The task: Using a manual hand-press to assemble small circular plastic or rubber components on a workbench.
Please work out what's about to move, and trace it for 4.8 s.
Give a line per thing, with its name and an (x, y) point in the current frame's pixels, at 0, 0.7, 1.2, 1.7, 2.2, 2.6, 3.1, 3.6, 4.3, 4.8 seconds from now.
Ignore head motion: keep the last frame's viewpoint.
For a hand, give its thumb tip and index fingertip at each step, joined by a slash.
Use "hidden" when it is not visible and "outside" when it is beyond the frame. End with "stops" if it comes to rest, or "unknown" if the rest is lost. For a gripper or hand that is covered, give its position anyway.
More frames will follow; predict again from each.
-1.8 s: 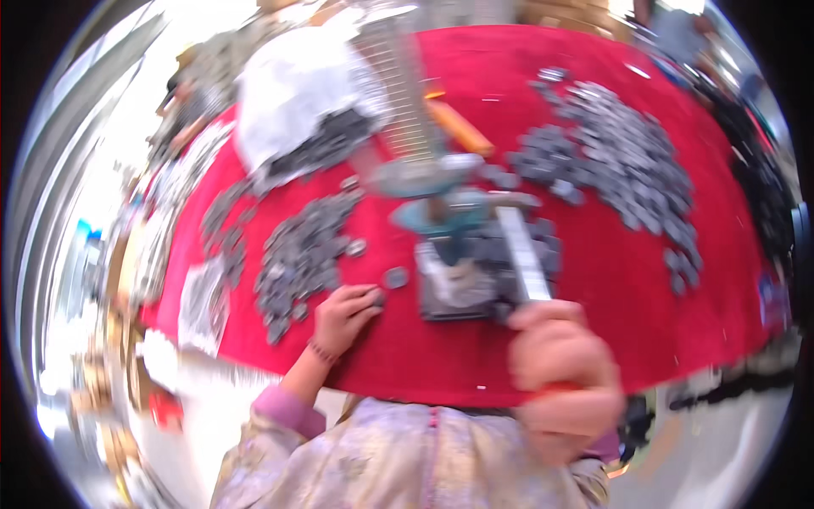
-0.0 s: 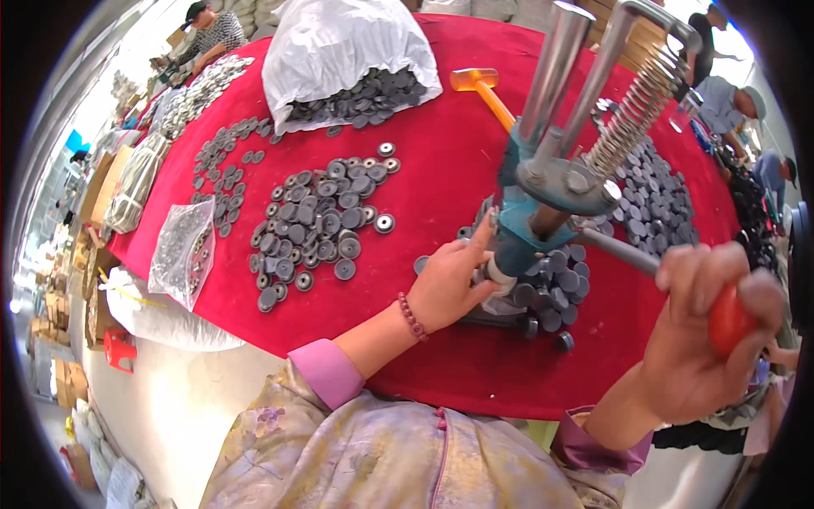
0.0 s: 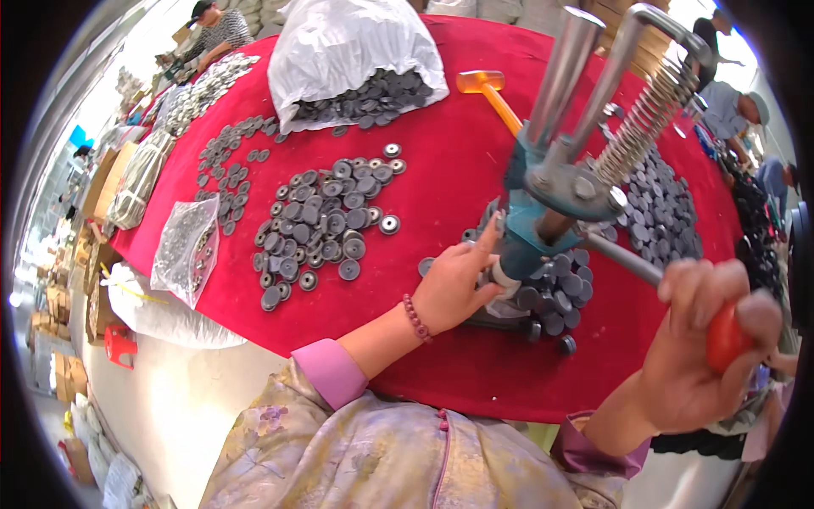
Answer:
steel press lever with red knob: (646, 271) (611, 329) (612, 331) (612, 328) (609, 331) (628, 310) (661, 275) (612, 328) stops
gray plastic disc: (426, 267) (438, 276) (418, 254) (398, 234) (390, 223) (407, 237) (485, 274) hidden hidden hidden
gray disc with metal insert: (389, 224) (389, 224) (389, 224) (392, 226) (394, 227) (408, 240) hidden hidden hidden hidden
gray plastic disc: hidden hidden hidden hidden hidden hidden (356, 248) (356, 248) (378, 279) (379, 279)
left hand: (497, 291)/(494, 212) (436, 283)/(439, 264) (419, 289)/(441, 256) (398, 248)/(404, 224) (391, 238)/(393, 223) (407, 251)/(414, 229) (497, 288)/(499, 216) (433, 284)/(429, 252) (383, 318)/(381, 306) (337, 317)/(336, 298)
right hand: (760, 375)/(750, 307) (622, 477)/(625, 440) (621, 475)/(624, 440) (620, 471)/(620, 445) (614, 482)/(616, 451) (660, 462)/(665, 418) (764, 352)/(747, 287) (632, 459)/(618, 439) (637, 459)/(625, 436) (641, 463)/(629, 435)

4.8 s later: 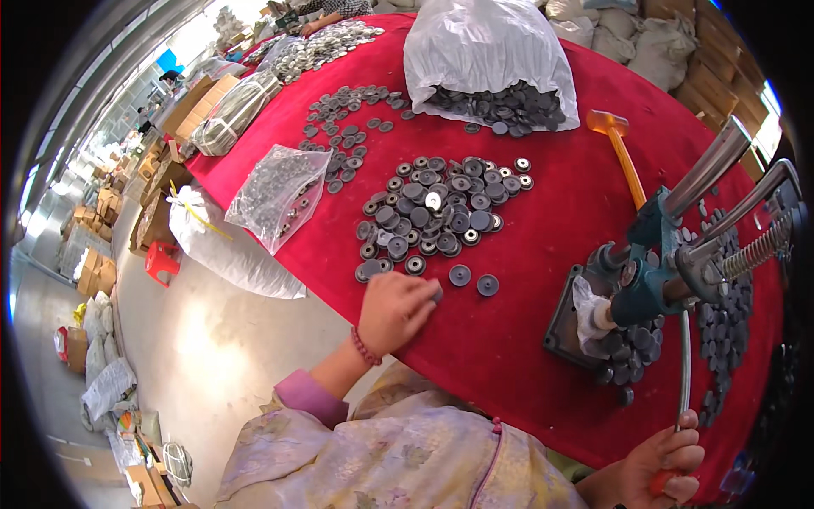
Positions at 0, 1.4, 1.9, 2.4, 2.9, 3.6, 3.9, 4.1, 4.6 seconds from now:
steel press lever with red knob: (686, 386) (752, 348) (748, 309) (733, 350) (683, 390) (686, 386) (683, 385) (684, 379) (699, 392)
gray plastic disc: (435, 294) (449, 303) (584, 311) hidden hidden hidden hidden hidden hidden
gray plastic disc: hidden hidden hidden hidden hidden (398, 285) (390, 303) (384, 299) hidden
left hand: (429, 307)/(436, 290) (442, 319)/(454, 288) (574, 323)/(600, 256) (584, 326)/(603, 257) (452, 284)/(447, 265) (402, 298)/(401, 272) (396, 313)/(399, 294) (380, 309)/(385, 291) unknown

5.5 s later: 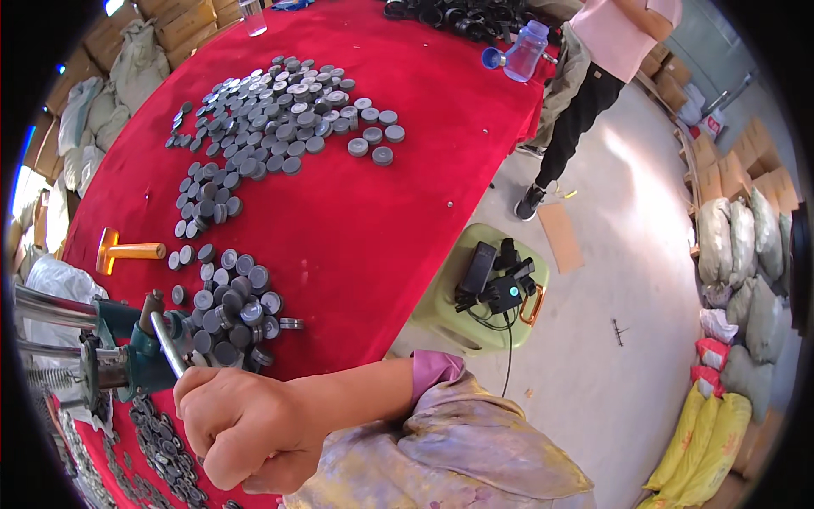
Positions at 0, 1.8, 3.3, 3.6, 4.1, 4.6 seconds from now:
steel press lever with red knob: (174, 356) (148, 316) (181, 367) (179, 368) (179, 369) (174, 374)
gray plastic disc: (201, 465) (201, 465) (201, 465) (201, 465) (217, 498) (218, 476)
left hand: outside/(226, 506) (252, 501)/(238, 498) (224, 411)/(192, 405) (211, 460)/(202, 464) (228, 490)/(213, 485) (233, 474)/(217, 469)
right hand: (236, 480)/(243, 480) (106, 267)/(90, 262) (297, 454)/(269, 431) (290, 448)/(256, 431) (294, 456)/(248, 432) (295, 471)/(232, 439)

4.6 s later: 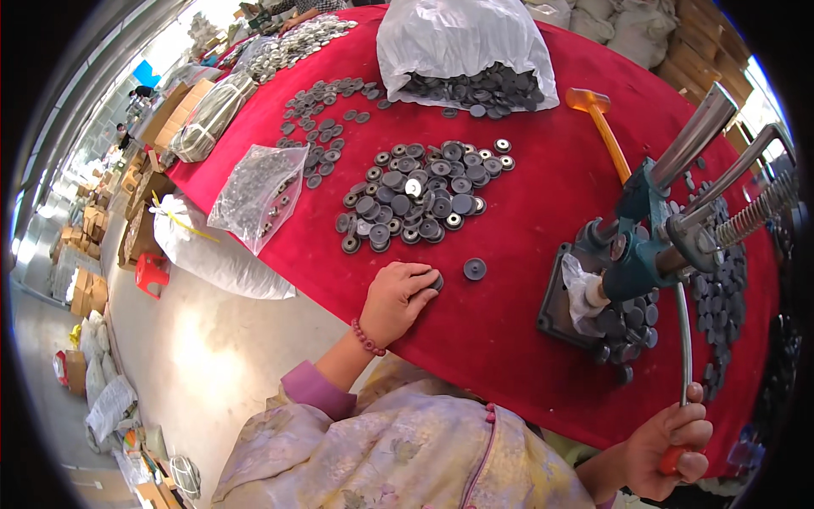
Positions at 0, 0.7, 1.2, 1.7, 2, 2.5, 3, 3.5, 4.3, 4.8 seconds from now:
steel press lever with red knob: (687, 360) (736, 251) (745, 286) (686, 360) (686, 362) (688, 363) (687, 363) (686, 361) (697, 358) (699, 356)
gray plastic disc: (436, 281) (563, 288) hidden hidden hidden hidden hidden hidden hidden hidden
gray disc with metal insert: (436, 286) (561, 292) hidden hidden hidden hidden hidden hidden hidden hidden
gray plastic disc: hidden hidden hidden hidden hidden hidden (430, 298) (447, 268) hidden hidden
left hand: (432, 293)/(436, 273) (551, 306)/(575, 241) (583, 308)/(602, 251) (557, 287)/(564, 262) (446, 245)/(444, 222) (431, 262)/(434, 242) (431, 309)/(439, 291) (446, 284)/(454, 266) (414, 269)/(426, 254) (419, 277)/(431, 262)

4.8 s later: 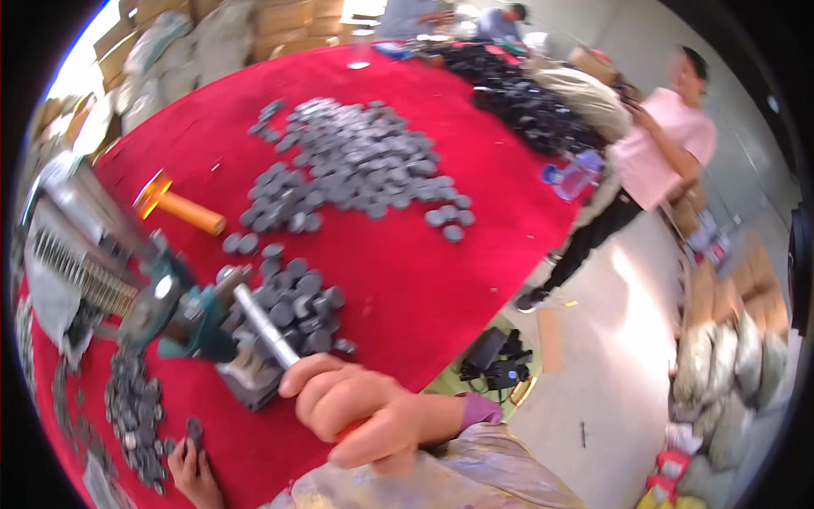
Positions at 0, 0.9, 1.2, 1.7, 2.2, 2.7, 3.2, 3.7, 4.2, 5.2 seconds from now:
steel press lever with red knob: (280, 347) (199, 330) (206, 324) (294, 349) (301, 342) (303, 341) (299, 346) (293, 333) (301, 343) (211, 233)
left hand: (198, 456)/(188, 442) (256, 362)/(216, 321) (265, 359)/(216, 317) (233, 372)/(205, 350) (204, 398)/(198, 400) (226, 427)/(216, 422) (198, 421)/(186, 402) (192, 412)/(182, 394) (206, 422)/(197, 403) (259, 369)/(210, 321)
right hand: (360, 454)/(340, 460) (369, 311)/(242, 291) (379, 306)/(256, 288) (429, 448)/(399, 427) (433, 427)/(401, 414) (404, 443)/(402, 435) (371, 450)/(351, 459) (366, 455)/(350, 460) (399, 472)/(380, 468) (176, 65)/(159, 99)

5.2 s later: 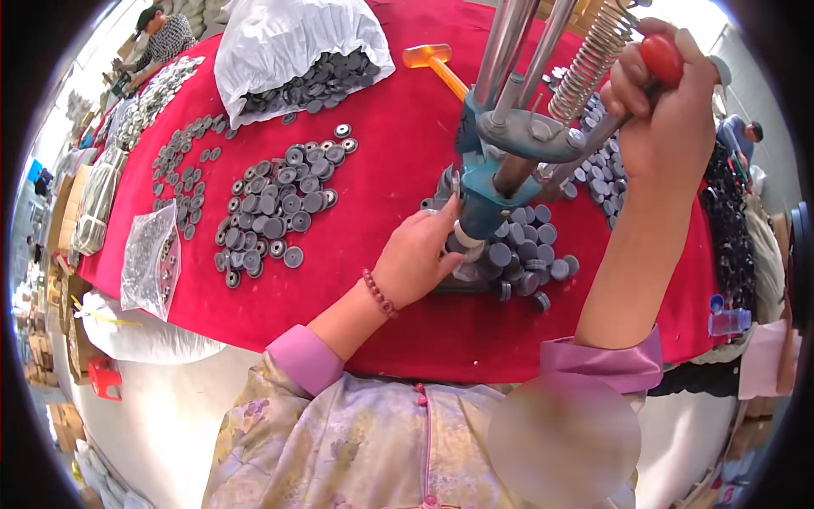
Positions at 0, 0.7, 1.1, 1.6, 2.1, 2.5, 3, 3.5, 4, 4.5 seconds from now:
steel press lever with red knob: (598, 137) (590, 264) (598, 262) (603, 271) (595, 269) (594, 270) (594, 268) (629, 197) (627, 194) (591, 265)
gray disc with metal insert: hidden hidden hidden (396, 254) (395, 254) (395, 254) (395, 258) (418, 252) hidden hidden
gray plastic disc: hidden hidden hidden hidden (355, 236) (373, 244) (394, 255) (416, 247) hidden hidden
left hand: (457, 258)/(458, 187) (473, 265)/(462, 193) (341, 197)/(339, 197) (385, 261)/(395, 210) (355, 247)/(357, 224) (378, 255)/(382, 240) (392, 267)/(399, 245) (420, 266)/(425, 224) (473, 251)/(455, 185) (434, 257)/(428, 217)
right hand: (678, 37)/(632, 24) (633, 386)/(620, 379) (617, 400)/(613, 376) (629, 398)/(621, 381) (639, 400)/(626, 374) (640, 400)/(625, 378) (640, 406)/(627, 382) (754, 211)/(724, 162) (753, 193)/(716, 145) (635, 395)/(624, 368)

